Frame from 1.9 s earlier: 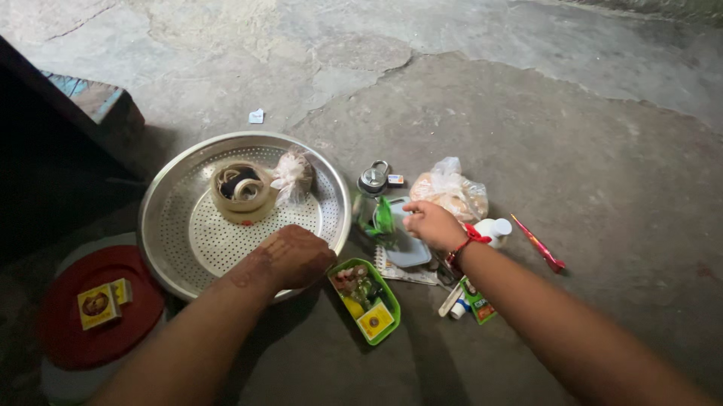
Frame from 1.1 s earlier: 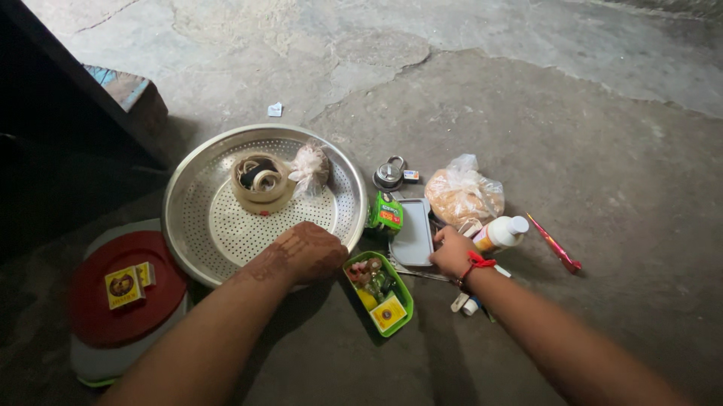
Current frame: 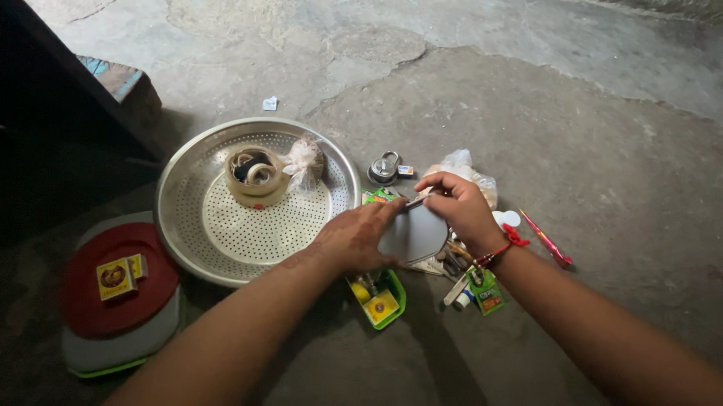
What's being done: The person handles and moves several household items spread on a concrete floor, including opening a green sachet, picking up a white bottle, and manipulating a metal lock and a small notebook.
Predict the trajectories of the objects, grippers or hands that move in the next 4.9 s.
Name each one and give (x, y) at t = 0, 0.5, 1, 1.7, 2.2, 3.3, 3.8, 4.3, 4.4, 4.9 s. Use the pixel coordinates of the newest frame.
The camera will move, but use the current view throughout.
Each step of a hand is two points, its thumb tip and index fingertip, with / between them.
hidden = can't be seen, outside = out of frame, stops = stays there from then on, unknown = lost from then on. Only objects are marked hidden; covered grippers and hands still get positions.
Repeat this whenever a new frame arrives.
grey plastic lid: (413, 233) (382, 237) (379, 264) (369, 274) (370, 287) (379, 274) stops
green plastic box: (378, 297) (378, 297) (378, 297) (378, 297) hidden (362, 301) hidden hidden hidden hidden
left hand: (400, 267)/(403, 198) (367, 232)/(370, 205) (361, 230)/(366, 209) (353, 233)/(358, 218) (346, 273)/(381, 247) (359, 300)/(368, 251) (358, 301)/(371, 255) (355, 301)/(371, 258) (353, 300)/(375, 253) (362, 308)/(369, 256)
right hand: (428, 201)/(418, 191) (410, 250)/(400, 236) (397, 313)/(377, 305) (388, 328)/(365, 319) (382, 317)/(378, 272) (398, 306)/(389, 252) (399, 311)/(396, 253) (388, 300)/(388, 252) (393, 307)/(392, 253) (399, 303)/(392, 251)

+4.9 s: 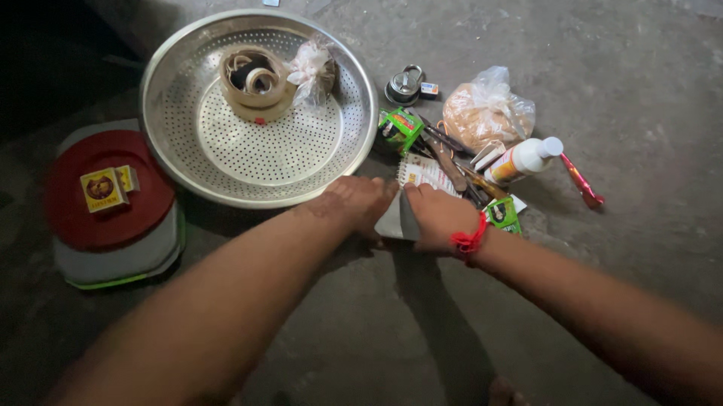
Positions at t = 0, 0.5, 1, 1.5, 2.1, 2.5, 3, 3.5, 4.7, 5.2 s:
grey plastic lid: (393, 218) (387, 218) (388, 219) (390, 221) (390, 224) (391, 222) (391, 219) (396, 215) (417, 220) (399, 149)
green plastic box: hidden hidden hidden hidden hidden hidden hidden hidden (421, 205) (406, 114)
left hand: (376, 246)/(386, 192) (370, 242)/(379, 202) (369, 241)/(381, 204) (372, 232)/(383, 197) (375, 227)/(386, 195) (372, 230)/(389, 192) (369, 234)/(381, 199) (383, 229)/(390, 188) (396, 237)/(407, 196) (383, 147)/(378, 112)
right hand: (414, 242)/(411, 188) (414, 225)/(412, 196) (414, 221)/(410, 191) (416, 214)/(410, 186) (410, 206)/(408, 190) (410, 204)/(408, 195) (410, 211)/(410, 191) (416, 210)/(413, 184) (431, 232)/(428, 204) (421, 152)/(423, 121)

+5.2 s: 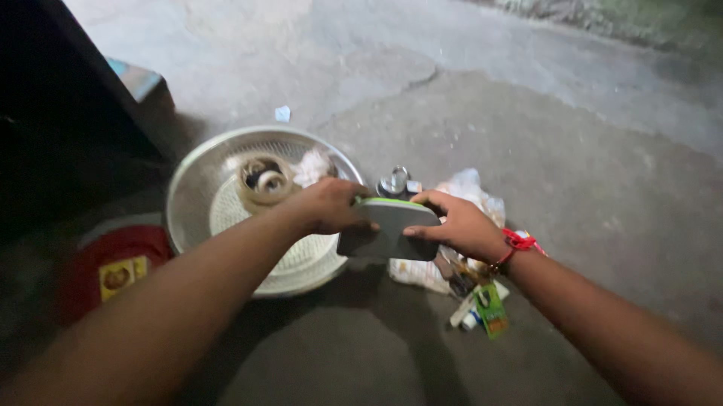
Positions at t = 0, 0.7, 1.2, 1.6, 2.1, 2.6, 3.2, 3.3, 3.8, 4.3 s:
grey plastic lid: (389, 231) (336, 184) (295, 154) (285, 153) (278, 144) (288, 148) stops
green plastic box: (393, 204) (348, 213) (298, 179) (289, 171) (291, 161) stops
strip of green sachets: (385, 214) (385, 214) (385, 214) (385, 214) (385, 214) (393, 220) (423, 209) (415, 212) (424, 184) (461, 182)
left hand: (376, 230)/(371, 201) (269, 181)/(262, 180) (266, 152)/(260, 166) (251, 161)/(240, 159) (287, 167)/(271, 149) (355, 201)/(354, 201) (377, 224)/(377, 216) (388, 225)/(383, 203) (400, 220)/(392, 214) (388, 219)/(380, 210)
right hand: (407, 234)/(408, 209) (356, 182)/(362, 183) (340, 151)/(342, 151) (367, 193)/(368, 188) (422, 222)/(422, 214) (408, 252)/(399, 220) (446, 217)/(432, 201) (445, 214)/(435, 204) (462, 173)/(452, 163) (513, 184)/(510, 178)

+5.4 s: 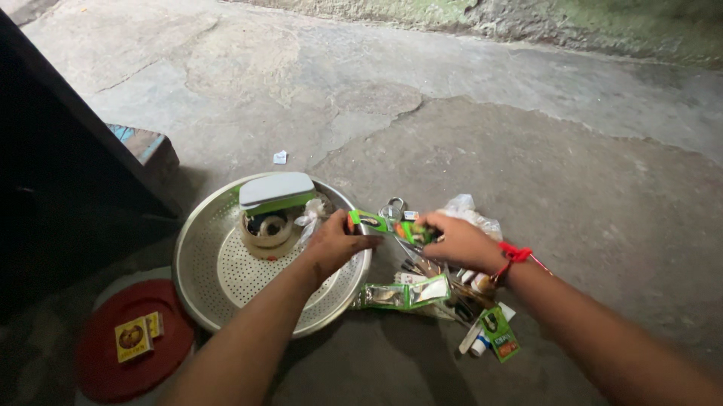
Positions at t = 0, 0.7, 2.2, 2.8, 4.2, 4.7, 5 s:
strip of green sachets: (391, 230) (379, 236) (384, 256) (383, 248) (364, 227) (360, 221) (369, 209)
left hand: (380, 242)/(361, 228) (367, 206)/(367, 191) (399, 259)/(385, 247) (406, 279)/(385, 234) (370, 225)/(378, 228) (375, 216)/(382, 221) (370, 214)/(401, 232)
right hand: (426, 251)/(418, 227) (376, 271)/(383, 238) (389, 279)/(386, 255) (385, 246)/(381, 223) (374, 261)/(375, 227) (379, 255)/(373, 223) (386, 238)/(377, 205)

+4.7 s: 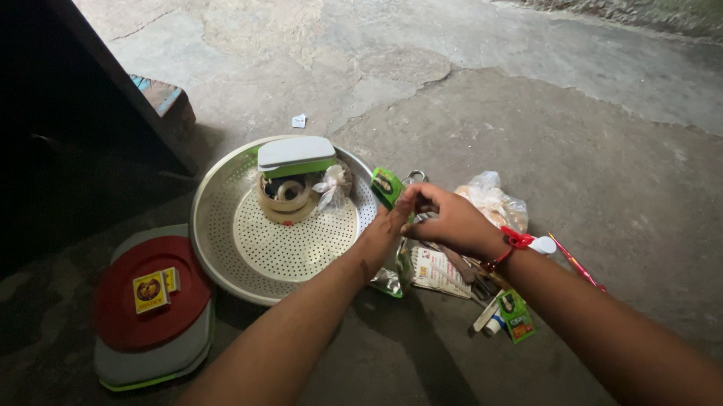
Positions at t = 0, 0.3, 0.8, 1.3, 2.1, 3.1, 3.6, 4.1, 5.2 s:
strip of green sachets: (390, 194) (402, 182) (415, 210) (414, 240) (423, 221) (431, 225) (436, 219) (416, 248) (395, 257)
left hand: (406, 190)/(408, 196) (402, 187)/(429, 208) (376, 189)/(393, 243) (408, 236)/(393, 255) (404, 222)/(407, 232) (401, 237)/(407, 245) (404, 236)/(406, 240) (387, 275)/(386, 274) (399, 264)/(394, 250)
right hand: (407, 231)/(400, 198) (416, 214)/(407, 179) (429, 233)/(416, 195) (444, 253)/(419, 218) (424, 259)/(408, 224) (424, 255)/(409, 217) (431, 245)/(415, 211) (427, 274)/(404, 244) (420, 259)/(406, 236)

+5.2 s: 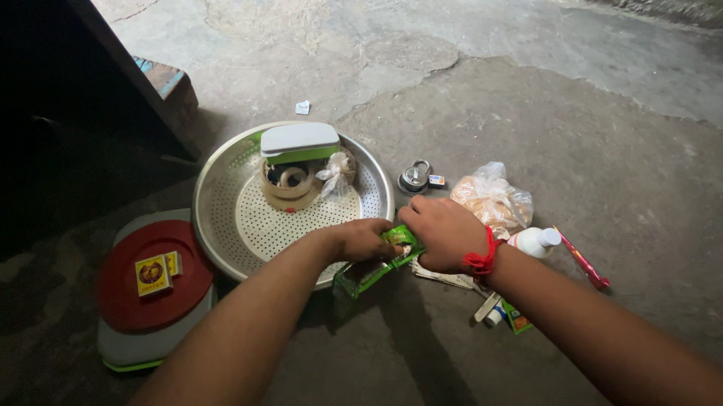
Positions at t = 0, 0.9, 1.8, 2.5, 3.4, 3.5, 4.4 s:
strip of green sachets: (398, 246) (433, 205) (436, 209) (427, 217) (407, 250) (403, 250) (410, 235)
left hand: (402, 254)/(397, 239) (424, 215)/(433, 214) (411, 232)/(407, 243) (406, 242)/(399, 250) (408, 269)/(393, 261) (413, 258)/(391, 261) (402, 249)/(397, 231)
right hand: (424, 249)/(410, 225) (429, 233)/(410, 188) (427, 239)/(417, 205) (427, 246)/(412, 209) (425, 252)/(406, 234) (430, 246)/(408, 229) (410, 258)/(404, 226)

